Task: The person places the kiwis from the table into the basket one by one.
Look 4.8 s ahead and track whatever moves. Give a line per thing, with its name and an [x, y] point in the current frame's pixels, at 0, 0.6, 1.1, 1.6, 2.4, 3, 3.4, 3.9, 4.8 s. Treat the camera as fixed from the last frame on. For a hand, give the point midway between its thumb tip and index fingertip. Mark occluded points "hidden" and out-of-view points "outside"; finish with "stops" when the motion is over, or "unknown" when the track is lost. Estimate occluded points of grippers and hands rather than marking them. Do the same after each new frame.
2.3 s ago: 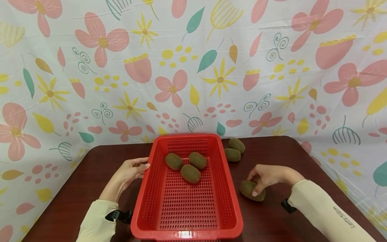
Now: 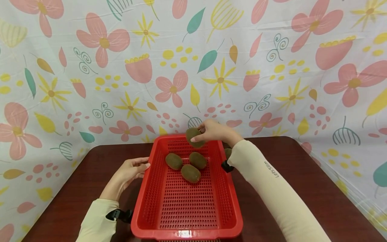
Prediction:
brown kiwi: [195, 137] [175, 149] [169, 165] [169, 177] stops
right hand: [200, 136] [182, 153] [176, 167] [175, 177] [176, 178] [177, 167] [181, 161] [196, 144] [235, 142]

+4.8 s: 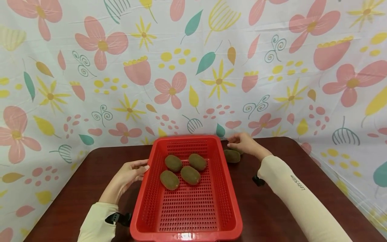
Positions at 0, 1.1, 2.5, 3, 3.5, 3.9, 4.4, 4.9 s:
brown kiwi: [232, 156] [229, 154] [231, 143] [228, 136] [220, 131] [207, 132] [194, 136] [180, 146]
right hand: [234, 143] [232, 154] [237, 144] [233, 138] [224, 130] [211, 132] [197, 137] [184, 148]

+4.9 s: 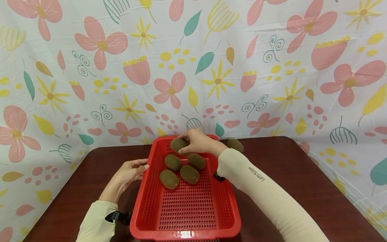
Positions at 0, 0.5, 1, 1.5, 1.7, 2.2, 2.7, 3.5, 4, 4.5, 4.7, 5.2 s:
brown kiwi: [180, 146] [170, 158] [165, 177] [165, 195] [165, 201] [165, 214] [165, 218] [166, 214] stops
right hand: [184, 147] [174, 159] [169, 177] [167, 196] [167, 202] [168, 212] [169, 218] [169, 208] [171, 192] [185, 154] [200, 143] [225, 136]

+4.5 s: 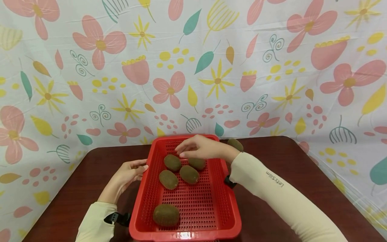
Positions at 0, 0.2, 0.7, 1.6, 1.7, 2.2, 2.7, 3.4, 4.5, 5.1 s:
brown kiwi: [235, 146] [235, 146] [235, 146] [235, 146] [235, 146] [234, 145] [234, 145] [236, 144] [233, 132] [218, 127]
right hand: [185, 155] [200, 143] [225, 136] [239, 137] [239, 138] [238, 142] [240, 145] [241, 145] [237, 131] [223, 125]

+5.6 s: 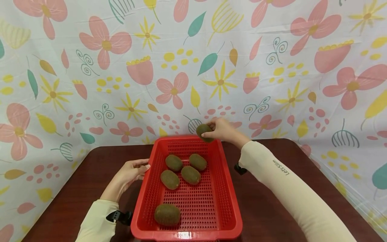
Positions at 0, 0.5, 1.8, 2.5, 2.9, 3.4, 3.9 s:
brown kiwi: [206, 133] [192, 142] [184, 189] [185, 200] stops
right hand: [209, 132] [195, 142] [186, 184] [186, 194] [187, 191] [187, 189] unknown

